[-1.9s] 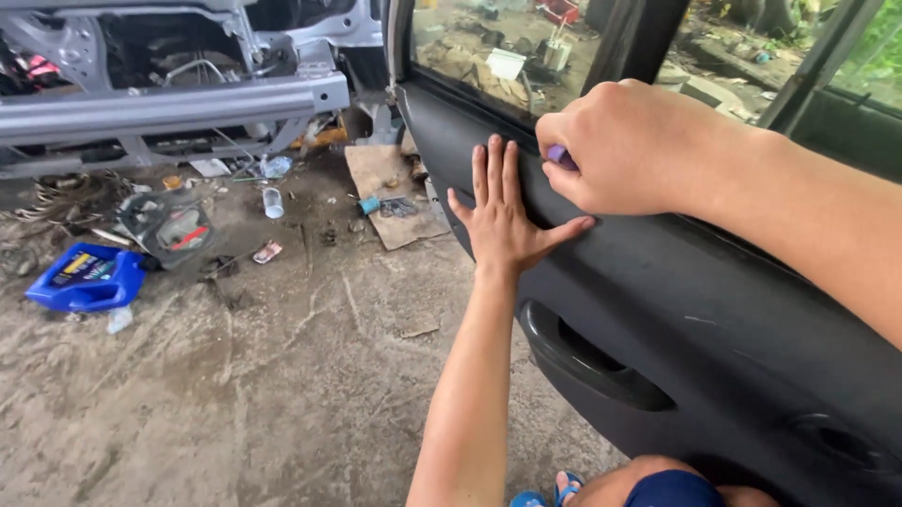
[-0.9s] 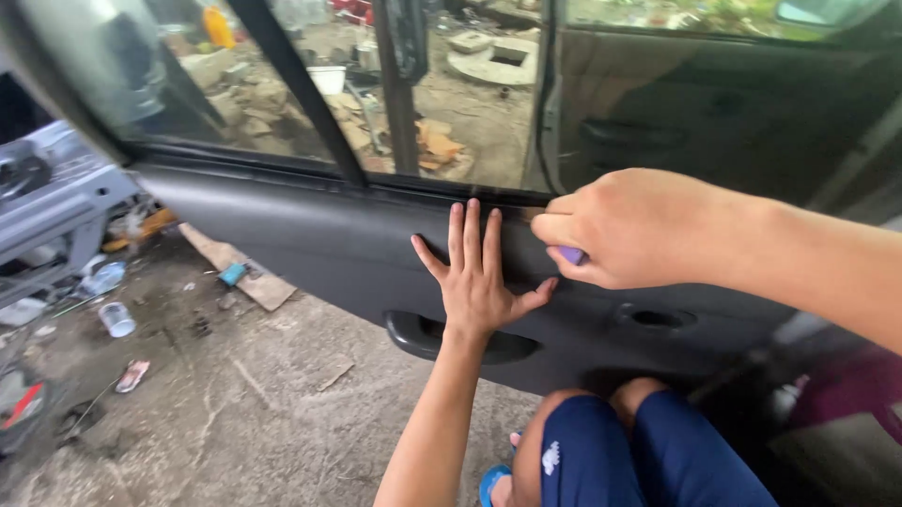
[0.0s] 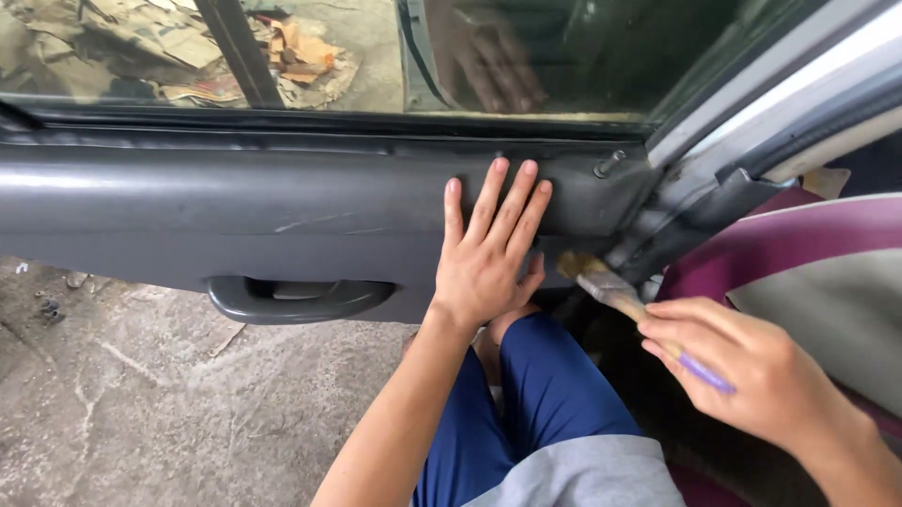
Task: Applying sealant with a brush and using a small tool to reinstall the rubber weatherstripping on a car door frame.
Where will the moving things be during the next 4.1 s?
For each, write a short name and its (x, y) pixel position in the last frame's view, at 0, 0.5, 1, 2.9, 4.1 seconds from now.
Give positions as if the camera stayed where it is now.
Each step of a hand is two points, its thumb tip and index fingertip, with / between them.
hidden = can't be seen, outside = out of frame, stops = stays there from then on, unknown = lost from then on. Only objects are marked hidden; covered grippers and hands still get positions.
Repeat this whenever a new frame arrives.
paintbrush with purple-tipped wooden handle: (641, 314) (717, 265) (713, 233) (611, 80) (762, 253)
left hand: (533, 259)/(545, 181) (551, 262)/(571, 189) (567, 264)/(581, 212) (510, 112)/(515, 145) (586, 182)/(565, 192)
right hand: (659, 345)/(651, 325) (715, 302)/(726, 293) (715, 271)/(726, 258) (624, 68)/(647, 68) (786, 242)/(880, 235)

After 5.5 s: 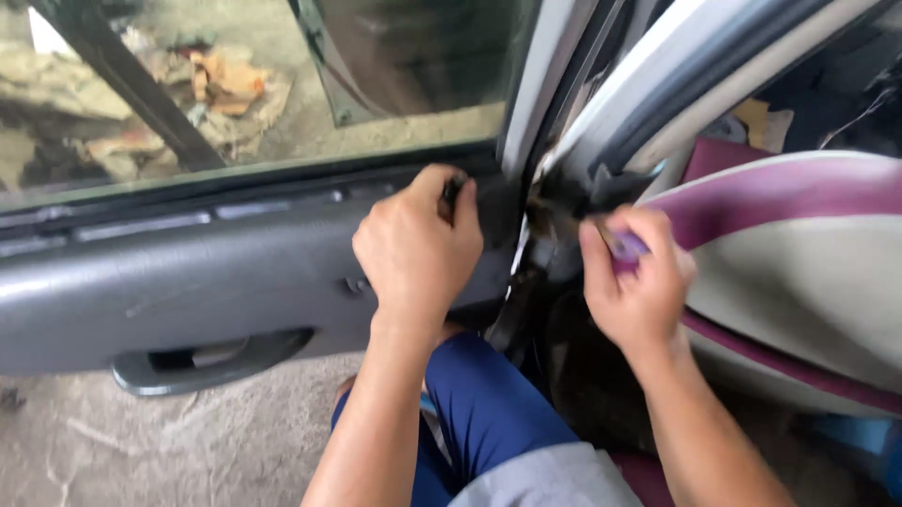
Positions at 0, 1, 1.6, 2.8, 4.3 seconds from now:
paintbrush with purple-tipped wooden handle: (592, 231) (616, 204) (643, 194) (664, 161) (555, 161)
right hand: (589, 220)/(613, 229) (619, 193)/(648, 200) (663, 199)/(708, 213) (671, 135)/(728, 142) (547, 178)/(562, 187)

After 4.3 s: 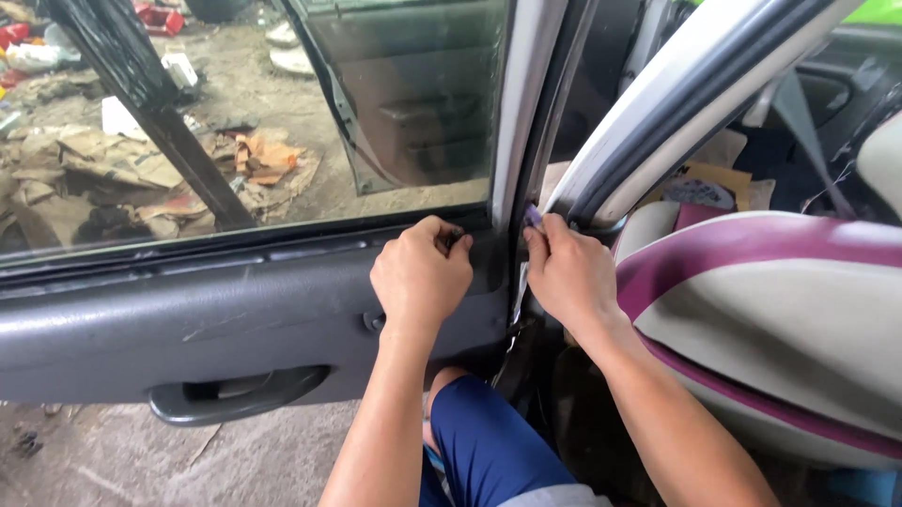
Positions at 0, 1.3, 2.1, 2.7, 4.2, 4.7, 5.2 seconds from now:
paintbrush with purple-tipped wooden handle: (536, 220) (534, 244) (626, 226) (582, 258) (573, 256) (571, 255) (573, 245)
right hand: (529, 233)/(543, 241) (535, 259)/(541, 262) (670, 237)/(687, 234) (606, 270)/(615, 269) (581, 252)/(569, 254) (582, 240)/(588, 250) (585, 231)/(593, 238)

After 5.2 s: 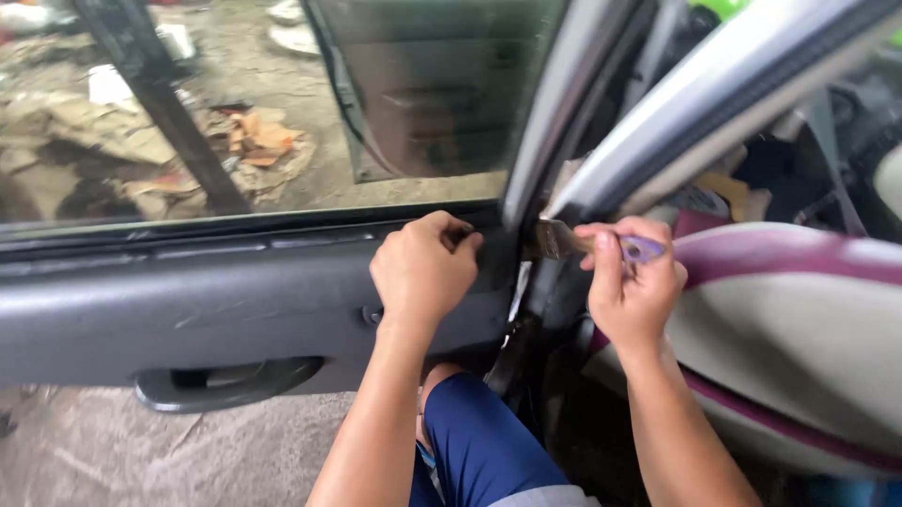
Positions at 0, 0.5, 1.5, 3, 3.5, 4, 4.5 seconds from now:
paintbrush with purple-tipped wooden handle: (592, 244) (620, 239) (616, 248) (557, 290) (589, 269) (595, 271) (627, 269)
left hand: (471, 242)/(465, 236) (469, 246)/(463, 240) (471, 238)/(464, 235) (470, 244)/(464, 237) (467, 239)/(465, 236) (468, 237)/(463, 233) (488, 243)/(471, 217)
right hand: (606, 230)/(613, 237) (657, 249)/(659, 240) (645, 268)/(658, 265) (552, 301)/(554, 303) (583, 276)/(586, 275) (587, 273)/(595, 271) (626, 283)/(647, 279)

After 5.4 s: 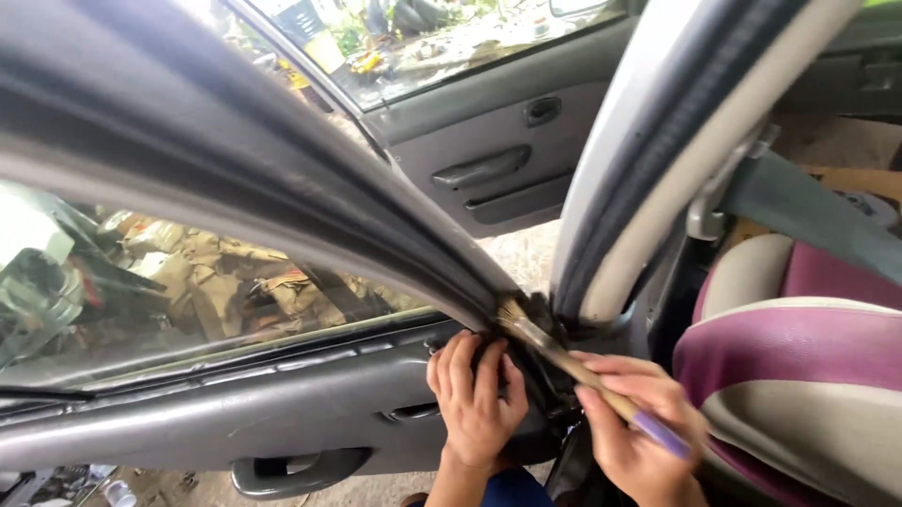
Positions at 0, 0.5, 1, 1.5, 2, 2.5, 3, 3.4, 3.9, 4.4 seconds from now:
paintbrush with purple-tipped wooden handle: (581, 372) (586, 374) (558, 383) (566, 384) (573, 397) (589, 408) (585, 413) (587, 423) (571, 435) (580, 426)
left hand: (502, 357)/(499, 341) (512, 348)/(502, 337) (507, 349)/(501, 339) (508, 353)/(502, 344) (509, 358)/(506, 347) (507, 365)/(510, 356) (493, 429)/(505, 401) (489, 445)/(495, 413) stops
right hand: (583, 388)/(613, 387) (585, 379)/(596, 386) (557, 404)/(563, 395) (570, 414)/(568, 397) (577, 422)/(574, 412) (596, 428)/(598, 423) (613, 425)/(608, 417) (597, 436)/(593, 429) (571, 452)/(566, 452) (579, 441)/(577, 436)

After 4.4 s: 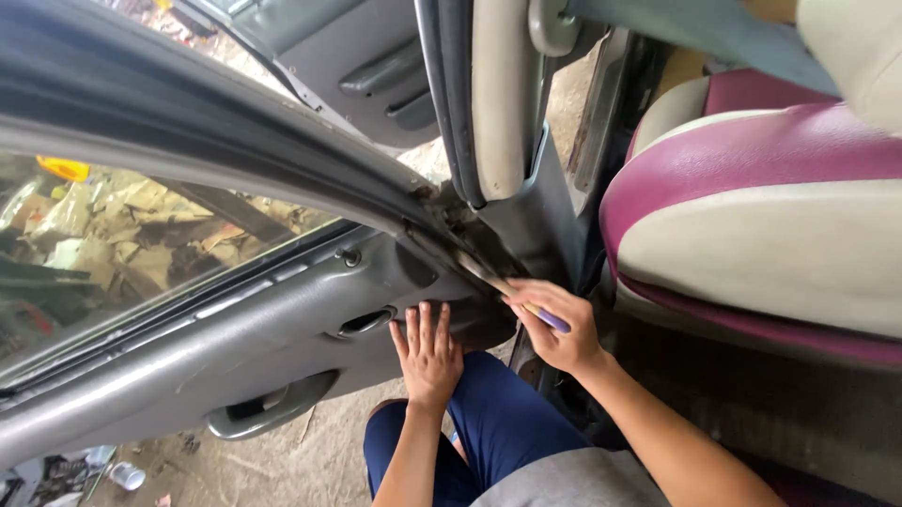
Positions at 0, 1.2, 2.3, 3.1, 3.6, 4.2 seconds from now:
paintbrush with purple-tipped wooden handle: (510, 290) (527, 312) (496, 320) (476, 348) (485, 308) (479, 286)
left hand: (450, 335)/(447, 304) (456, 324)/(478, 290) (440, 341)/(455, 312) (434, 341)/(414, 317) (483, 295)/(491, 271) (471, 277)/(484, 259)
right hand: (511, 304)/(508, 300) (521, 311)/(519, 311) (498, 337)/(496, 339) (488, 381)/(485, 368) (476, 337)/(481, 311) (489, 346)/(473, 305)

